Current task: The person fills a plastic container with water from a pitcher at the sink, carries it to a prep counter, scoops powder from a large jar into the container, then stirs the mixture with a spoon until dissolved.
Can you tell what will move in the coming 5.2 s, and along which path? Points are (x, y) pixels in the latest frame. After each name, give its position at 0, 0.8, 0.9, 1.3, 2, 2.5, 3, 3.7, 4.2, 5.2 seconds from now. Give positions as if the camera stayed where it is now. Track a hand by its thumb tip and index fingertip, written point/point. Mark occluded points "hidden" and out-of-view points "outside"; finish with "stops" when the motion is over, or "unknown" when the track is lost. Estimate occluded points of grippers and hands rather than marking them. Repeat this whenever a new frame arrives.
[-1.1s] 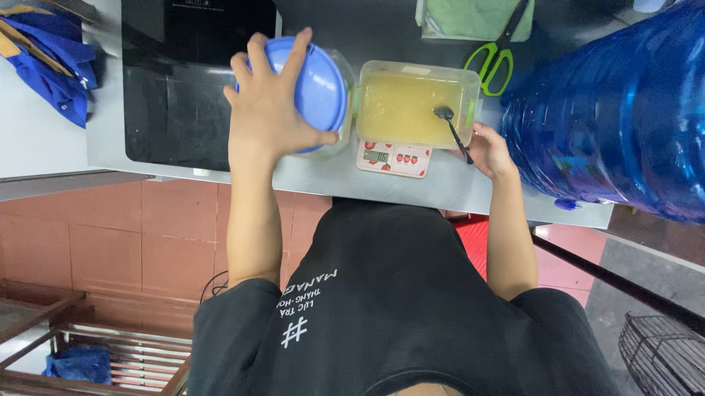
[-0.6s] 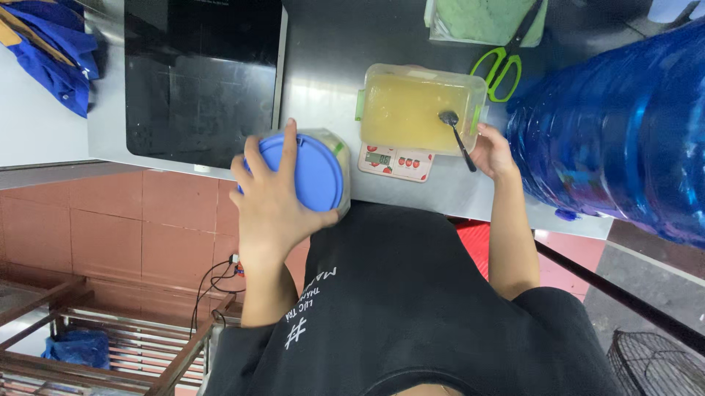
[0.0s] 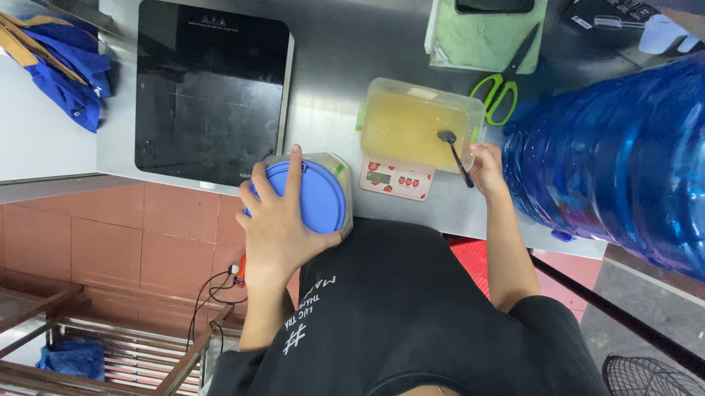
large jar with blue lid: (304, 200) (319, 195) (318, 195) (319, 196) (319, 195) (321, 195) (323, 194) (322, 190) (320, 176) (317, 168)
clear rectangular plastic container: (420, 126) (366, 19) (363, 18) (343, 16) stops
black spoon: (456, 156) (423, 49) (416, 48) (417, 45) (415, 44) (427, 42) (365, 40) (405, 33) outside outside
left hand: (339, 237)/(294, 147) (355, 234)/(317, 145) (356, 233)/(318, 146) (357, 235)/(318, 148) (357, 233)/(318, 145) (359, 233)/(320, 146) (360, 233)/(322, 146) (360, 227)/(320, 139) (359, 212)/(319, 123) (356, 203)/(313, 114)
right hand: (473, 143)/(468, 143) (441, 41)/(434, 43) (435, 39)/(430, 43) (446, 37)/(458, 23) (431, 53)/(426, 49) (447, 26)/(446, 27) (385, 42)/(392, 48) (411, 42)/(419, 43) outside outside

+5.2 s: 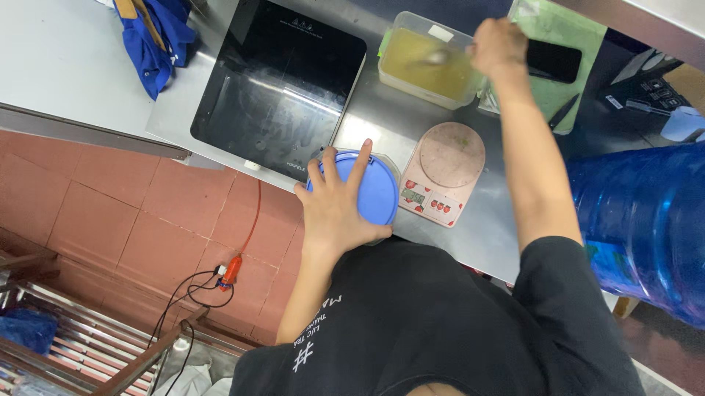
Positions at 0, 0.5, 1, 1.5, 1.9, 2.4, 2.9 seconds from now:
large jar with blue lid: (356, 190) (355, 191) (352, 190) (354, 199) (352, 207) (346, 201) (351, 229)
black spoon: (454, 55) (469, 71) (466, 99) stops
left hand: (382, 232)/(366, 141) (381, 231)/(365, 142) (377, 231)/(362, 140) (363, 241)/(346, 157) (343, 217)/(334, 170) (362, 197)/(351, 169) (396, 256)/(374, 227)
right hand: (463, 54)/(473, 49) (478, 80)/(480, 82) (474, 130)/(477, 104) (395, 202)/(405, 179) (400, 211)/(417, 193) (403, 184)/(415, 159) (417, 165)/(399, 152)

